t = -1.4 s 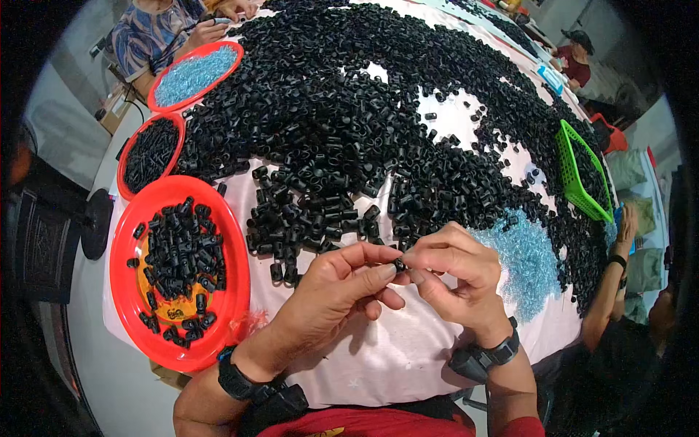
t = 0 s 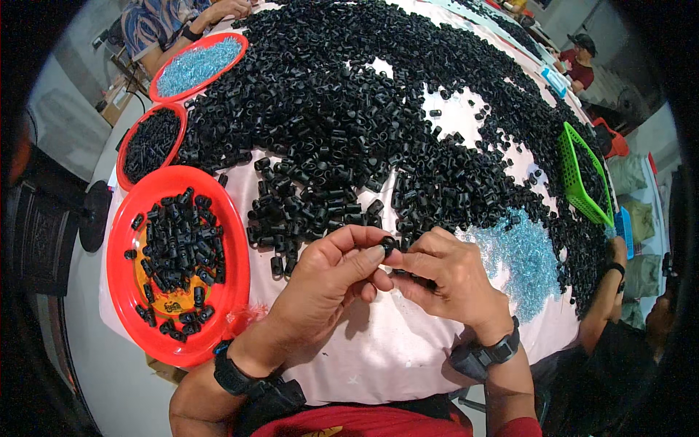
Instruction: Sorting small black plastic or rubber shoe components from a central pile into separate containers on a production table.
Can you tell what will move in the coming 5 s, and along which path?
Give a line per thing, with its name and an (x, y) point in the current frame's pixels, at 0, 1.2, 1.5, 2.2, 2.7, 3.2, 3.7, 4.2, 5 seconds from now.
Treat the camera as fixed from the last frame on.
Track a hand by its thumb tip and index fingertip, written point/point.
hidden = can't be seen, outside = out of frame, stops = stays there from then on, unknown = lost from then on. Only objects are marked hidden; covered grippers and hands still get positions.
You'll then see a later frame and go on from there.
small black plastic plunger piece: (388, 245) (397, 262) (398, 267) (393, 263) (397, 265) (401, 266) stops
left hand: (374, 246)/(385, 235) (398, 269)/(402, 259) (395, 274)/(398, 266) (392, 270)/(393, 264) (396, 262)/(396, 260) (402, 261)/(412, 262) (398, 265)/(416, 279) stops
right hand: (403, 279)/(400, 266) (415, 265)/(413, 251) (412, 274)/(413, 262) (406, 271)/(406, 261) (393, 284)/(398, 247) (394, 282)/(396, 242) (396, 281)/(401, 250) (398, 279)/(401, 250) (394, 289)/(393, 249)

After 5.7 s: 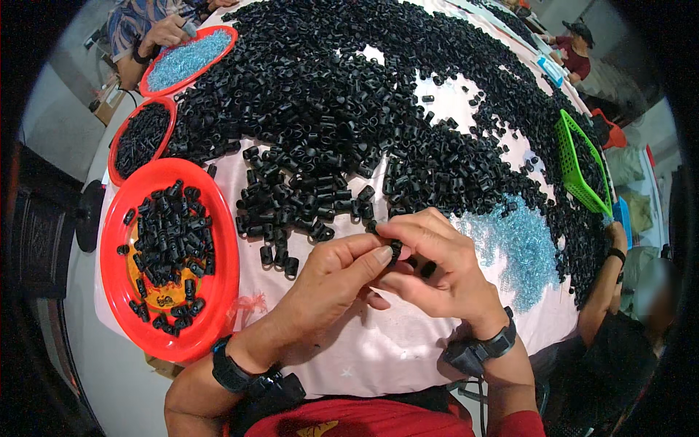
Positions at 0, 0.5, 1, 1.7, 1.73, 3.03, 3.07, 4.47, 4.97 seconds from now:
left hand: (388, 248)/(408, 256) (394, 263)/(393, 241) (388, 260)/(391, 241) (383, 269)/(384, 254) (384, 269)/(384, 255) (392, 250)/(405, 248) (392, 250)/(406, 250) (392, 244)/(412, 257) (394, 262)/(406, 269)
right hand: (390, 266)/(388, 231) (407, 251)/(395, 231) (406, 255)/(402, 243) (406, 266)/(402, 254) (407, 266)/(402, 254) (389, 272)/(391, 227) (389, 270)/(392, 226) (387, 271)/(393, 229) (390, 267)/(393, 223)

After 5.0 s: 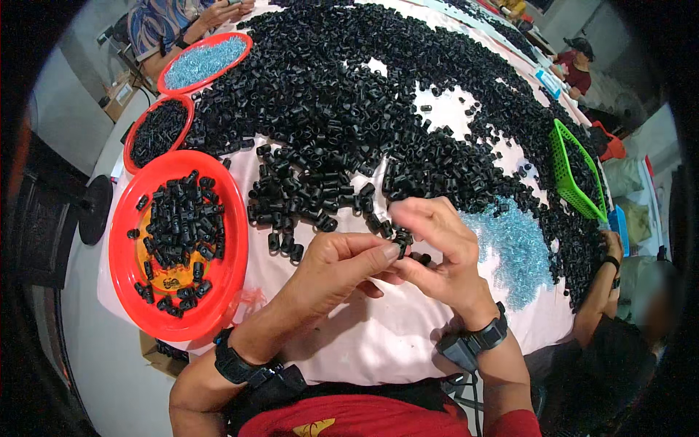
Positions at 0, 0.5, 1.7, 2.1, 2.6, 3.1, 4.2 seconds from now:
left hand: (395, 249)/(405, 259) (169, 324)/(175, 296) (223, 336)/(232, 303) (219, 330)/(229, 292) (208, 336)/(220, 290) (204, 330)/(218, 275) (138, 342)/(159, 207)
right hand: (391, 256)/(394, 214) (387, 266)/(396, 225) (423, 209)/(418, 207) (447, 190)/(442, 186) (432, 183)/(429, 178) (441, 145)/(441, 136) (449, 183)/(442, 180)

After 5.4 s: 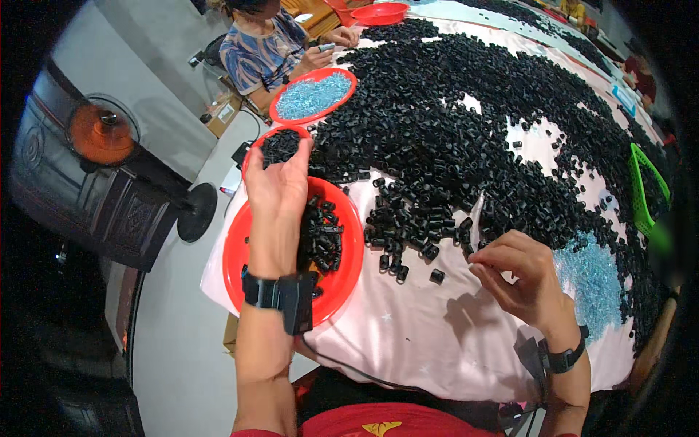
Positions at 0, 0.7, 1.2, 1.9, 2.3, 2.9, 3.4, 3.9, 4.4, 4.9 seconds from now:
left hand: (248, 146)/(291, 140) (387, 257)/(380, 224) (471, 298)/(486, 265) (465, 279)/(479, 260) (486, 280)/(496, 255) (488, 268)/(487, 267) (470, 280)/(475, 256) (478, 258)/(490, 258) (477, 270)/(492, 265) (479, 269)/(490, 259)
right hand: (479, 263)/(481, 259) (529, 259)/(522, 256) (544, 267)/(544, 263) (531, 270)/(530, 256) (520, 272)/(516, 262) (496, 277)/(496, 271) (509, 261)/(513, 257) (507, 269)/(509, 262) (500, 275)/(500, 265) (504, 276)/(496, 259)

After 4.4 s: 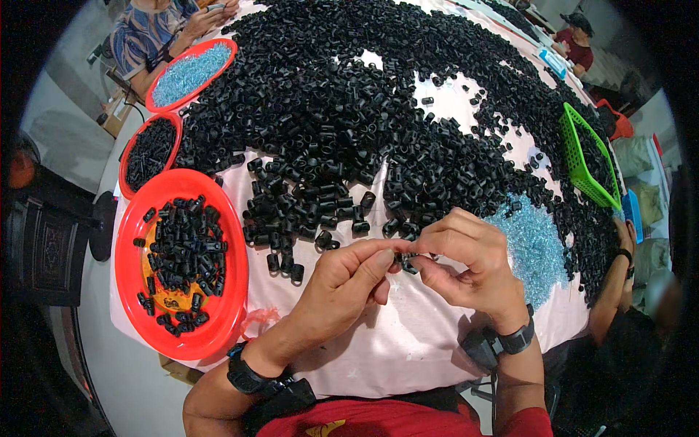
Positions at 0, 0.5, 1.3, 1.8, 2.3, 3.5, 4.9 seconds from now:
small black plastic plunger piece: (396, 259) (398, 258) (389, 248) (382, 232) (386, 237) (373, 237) (393, 251)
black plastic barrel housing: hidden hidden hidden hidden hidden (417, 222) (403, 249)
left hand: (390, 256)/(408, 244) (391, 256)/(404, 239) (382, 254)/(389, 239) (375, 237)/(383, 225) (378, 239)/(385, 226) (373, 244)/(378, 230) (391, 256)/(396, 243)
right hand: (420, 258)/(418, 247) (424, 259)/(412, 242) (415, 273)/(399, 253) (481, 430)/(467, 400) outside/(215, 336) (414, 228)/(418, 216) (409, 253)/(403, 240)

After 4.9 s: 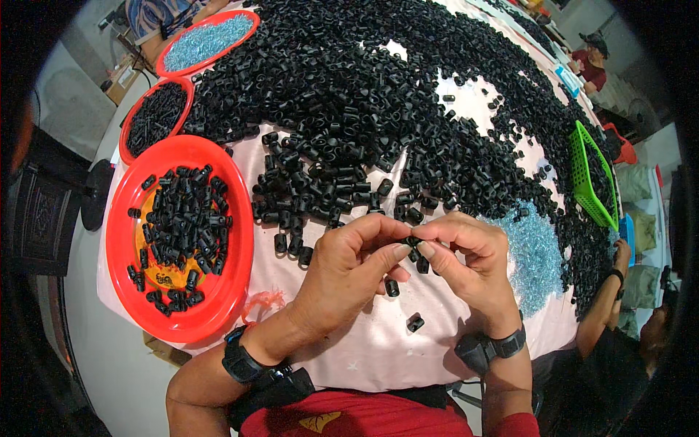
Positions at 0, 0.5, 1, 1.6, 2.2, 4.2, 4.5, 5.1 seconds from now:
small black plastic plunger piece: (406, 243) (409, 243) (409, 248) (409, 251) (412, 253) (418, 247) (421, 252) (428, 249)
left hand: (404, 248)/(409, 235) (406, 251)/(411, 236) (405, 255)/(410, 244) (403, 257)/(407, 252) (400, 255)/(404, 251) (413, 245)/(428, 263) (409, 240)/(430, 250) (409, 240)/(431, 250)
right hand: (423, 247)/(418, 233) (426, 246)/(420, 233) (425, 251)/(421, 240) (423, 257)/(421, 247) (422, 254)/(420, 245) (407, 263)/(411, 230) (405, 268)/(412, 227) (407, 262)/(418, 225)

